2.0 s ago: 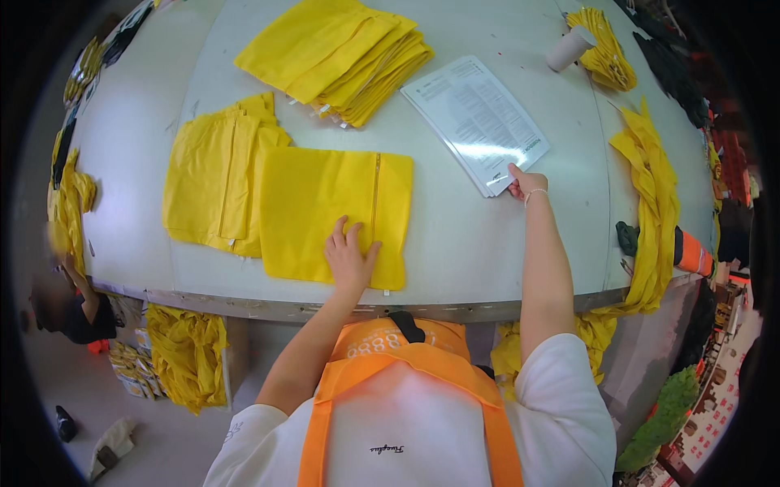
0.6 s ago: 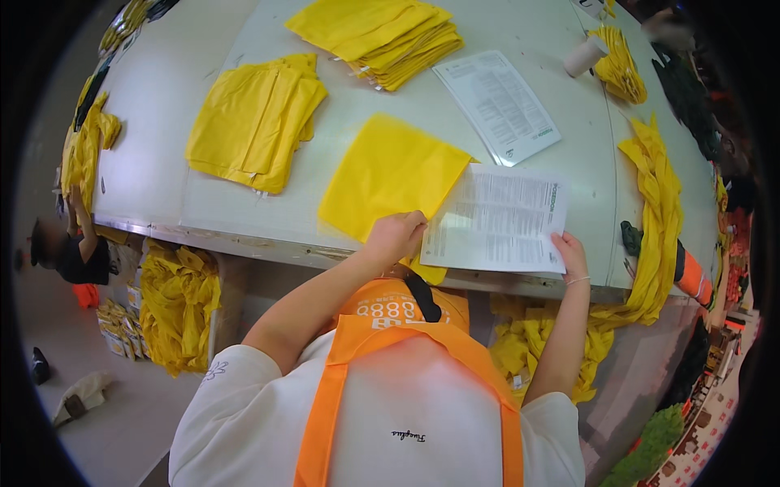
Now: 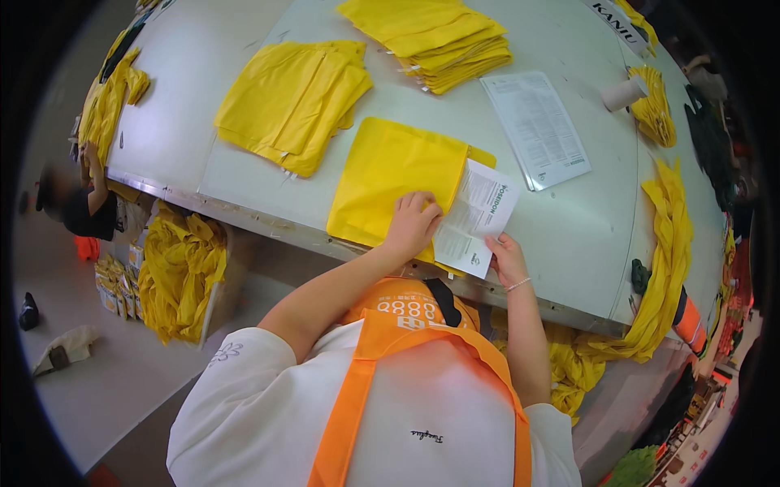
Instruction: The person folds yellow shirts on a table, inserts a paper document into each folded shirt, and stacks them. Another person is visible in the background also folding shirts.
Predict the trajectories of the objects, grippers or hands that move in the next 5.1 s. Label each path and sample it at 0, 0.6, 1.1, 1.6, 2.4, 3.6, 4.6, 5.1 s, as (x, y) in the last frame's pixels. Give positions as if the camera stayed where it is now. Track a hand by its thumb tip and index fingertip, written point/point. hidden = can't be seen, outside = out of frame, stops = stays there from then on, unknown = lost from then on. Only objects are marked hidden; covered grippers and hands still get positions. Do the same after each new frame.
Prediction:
yellow zippered fabric cover: (402, 185) (397, 189) (394, 189) (396, 189) (404, 193) (404, 189) (416, 22) (416, 22)
yellow zippered fabric cover: (286, 107) (286, 107) (286, 107) (286, 107) (286, 107) (286, 107) (408, 163) (414, 167)
laminated printed sheet: (473, 215) (460, 209) (447, 208) (456, 198) hidden hidden hidden hidden
left hand: (438, 217)/(436, 214) (438, 219)/(437, 213) (430, 220)/(448, 195) (437, 225)/(452, 206) (449, 233)/(461, 189) (467, 122)/(461, 113) (455, 215)/(436, 183) (432, 205)/(434, 183)
right hand: (484, 237)/(478, 231) (458, 224)/(453, 222) (460, 210)/(453, 201) (493, 212)/(490, 215) (480, 224)/(480, 216) (477, 209)/(473, 209) (553, 182)/(562, 194) (557, 177)/(561, 188)

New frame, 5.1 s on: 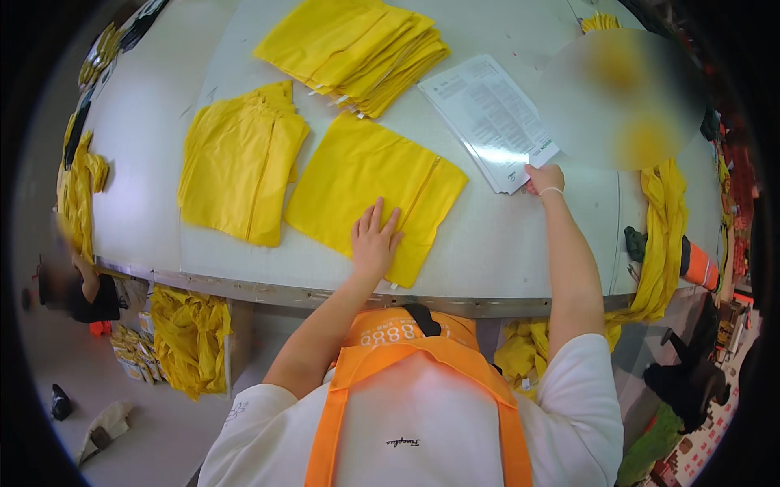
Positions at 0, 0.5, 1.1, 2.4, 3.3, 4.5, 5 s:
yellow zippered fabric cover: (374, 197) (354, 198) (359, 199) (359, 224) (364, 232) (369, 231) (376, 231)
laminated printed sheet: (490, 119) (499, 195) (459, 232) (418, 235) (425, 229) hidden hidden
left hand: (399, 234)/(396, 211) (382, 226)/(379, 223) (389, 240)/(385, 238) (397, 246)/(404, 227) (415, 258)/(427, 231) (411, 213)/(411, 189) (414, 155)/(408, 141)
right hand: (527, 165)/(534, 176) (565, 226)/(558, 226) (512, 247)/(506, 246) (424, 242)/(417, 239) (455, 222)/(452, 217) (432, 253)/(436, 249) (452, 240)/(453, 235)

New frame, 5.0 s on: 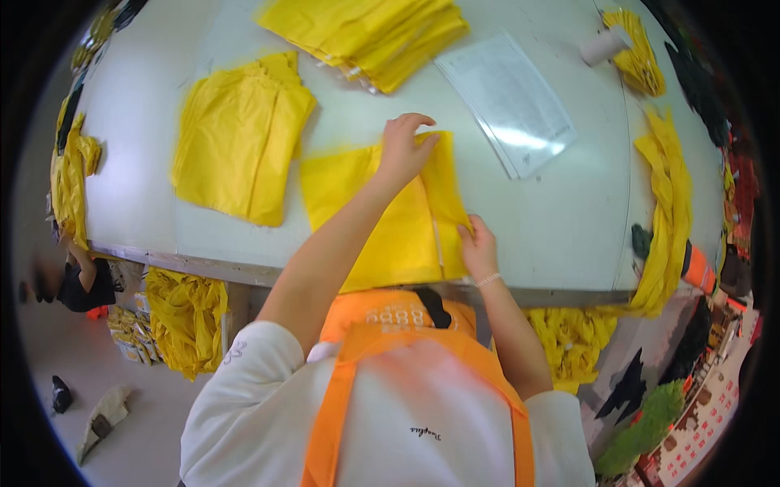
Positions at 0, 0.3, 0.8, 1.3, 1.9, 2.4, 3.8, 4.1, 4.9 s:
yellow zippered fabric cover: (388, 213) (399, 51) (353, 16) stops
yellow zippered fabric cover: (238, 149) (234, 143) (334, 178) (372, 190) (365, 199) (361, 214) (351, 195) (344, 194) (355, 201)
yellow zippered fabric cover: hidden hidden (261, 164) (289, 143) stops
laminated printed sheet: (508, 103) (508, 103) (508, 103) (512, 105) (534, 109) (472, 217) (427, 224) (410, 225) (428, 217)
left hand: (431, 136)/(426, 121) (272, 135)/(249, 121) (385, 204)/(355, 175) (401, 218)/(397, 194) (389, 212)/(384, 207) (410, 224)/(407, 211) (405, 216)/(402, 202) (396, 219)/(396, 205) (422, 238)/(427, 202)
right hand: (464, 225)/(465, 220) (485, 96)/(484, 86) (459, 70)/(469, 66) (541, 152)/(546, 167) (585, 156)/(577, 159) (524, 233)/(516, 231) (429, 227)/(426, 217) (420, 229)/(412, 219) (460, 225)/(461, 223)

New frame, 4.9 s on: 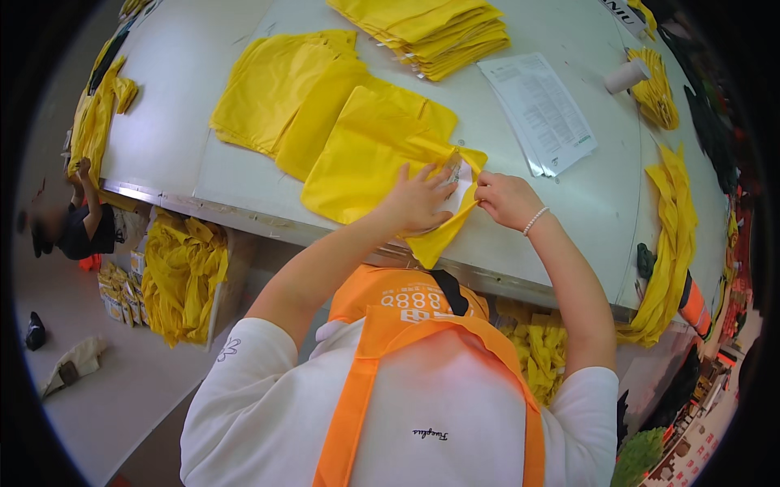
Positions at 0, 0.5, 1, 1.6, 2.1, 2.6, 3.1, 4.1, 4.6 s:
yellow zippered fabric cover: (388, 168) (385, 173) (386, 179) (459, 132) (408, 2) (407, 12) stops
yellow zippered fabric cover: (327, 112) (327, 112) (327, 112) (336, 143) (388, 163) (396, 169) (393, 167) (397, 177) (395, 176)
laminated printed sheet: (456, 189) (433, 226) hidden hidden hidden hidden hidden hidden hidden
laminated printed sheet: (537, 113) (537, 113) (537, 113) (537, 113) (537, 113) (538, 112) (588, 109) (473, 199) (466, 196)
left hand: (444, 216)/(453, 183) (446, 213)/(450, 177) (440, 203)/(446, 163) (357, 148)/(346, 129) (433, 213)/(424, 173) (426, 204)/(427, 178) (430, 194)/(420, 183) (445, 197)/(442, 193) (443, 196)/(438, 190)
right hand: (484, 205)/(484, 203) (460, 228)/(455, 224) (472, 213)/(472, 204) (517, 162)/(513, 155) (443, 21)/(441, 26) (563, 162)/(572, 174) (612, 169)/(606, 171) (473, 219)/(471, 206) (463, 219)/(460, 204)

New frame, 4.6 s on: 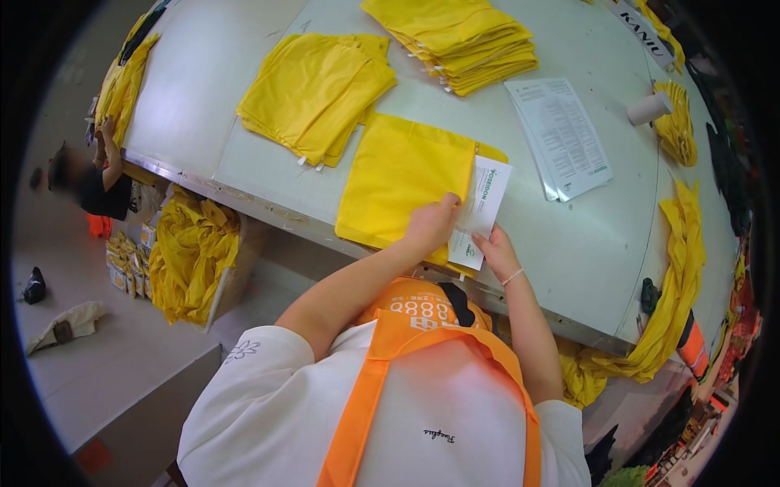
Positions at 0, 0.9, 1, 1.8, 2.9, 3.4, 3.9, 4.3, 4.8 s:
yellow zippered fabric cover: (412, 185) (414, 178) (414, 178) (406, 171) (419, 199) (420, 204) (477, 79) (443, 24) (440, 22)
yellow zippered fabric cover: (314, 100) (314, 100) (314, 100) (314, 100) (314, 100) (314, 100) (313, 97) (375, 128) (420, 148)
laminated printed sheet: (479, 212) (475, 209) (476, 209) (463, 199) (471, 238) hidden hidden hidden hidden
left hand: (456, 210)/(452, 203) (452, 207)/(448, 201) (451, 207)/(448, 201) (445, 208)/(471, 185) (457, 247)/(481, 191) (447, 205)/(453, 177) (347, 120)/(323, 97) (428, 189)/(404, 155) (437, 183)/(432, 173)
right hand: (474, 234)/(472, 220) (465, 231)/(466, 217) (467, 231)/(467, 217) (472, 217)/(467, 211) (486, 260)/(482, 255) (489, 234)/(494, 235) (543, 111)/(541, 105) (485, 39)/(480, 45) (574, 190)/(581, 203)

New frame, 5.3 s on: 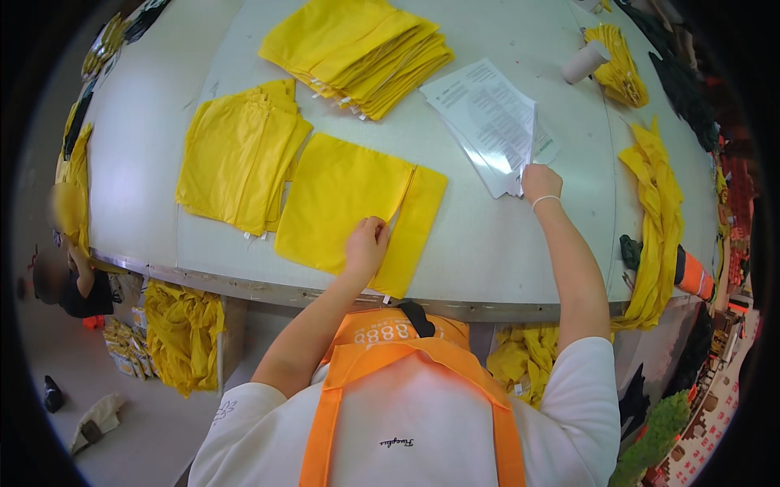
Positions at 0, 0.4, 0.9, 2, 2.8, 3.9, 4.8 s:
yellow zippered fabric cover: (358, 213) (349, 216) (363, 212) (359, 227) (355, 223) (364, 248) (404, 184)
laminated printed sheet: (487, 124) (498, 171) (462, 246) (428, 251) (414, 245) (426, 268) hidden
left hand: (386, 228)/(381, 226) (385, 226)/(381, 224) (403, 237)/(399, 234) (409, 244)/(404, 242) (398, 249)/(416, 225) (423, 280)/(429, 219) (286, 178)/(259, 162)
right hand: (528, 166)/(535, 175) (559, 222)/(552, 219) (519, 268)/(513, 265) (434, 264)/(430, 255) (438, 249)/(432, 245) (453, 294)/(451, 293) (476, 194)/(472, 184)

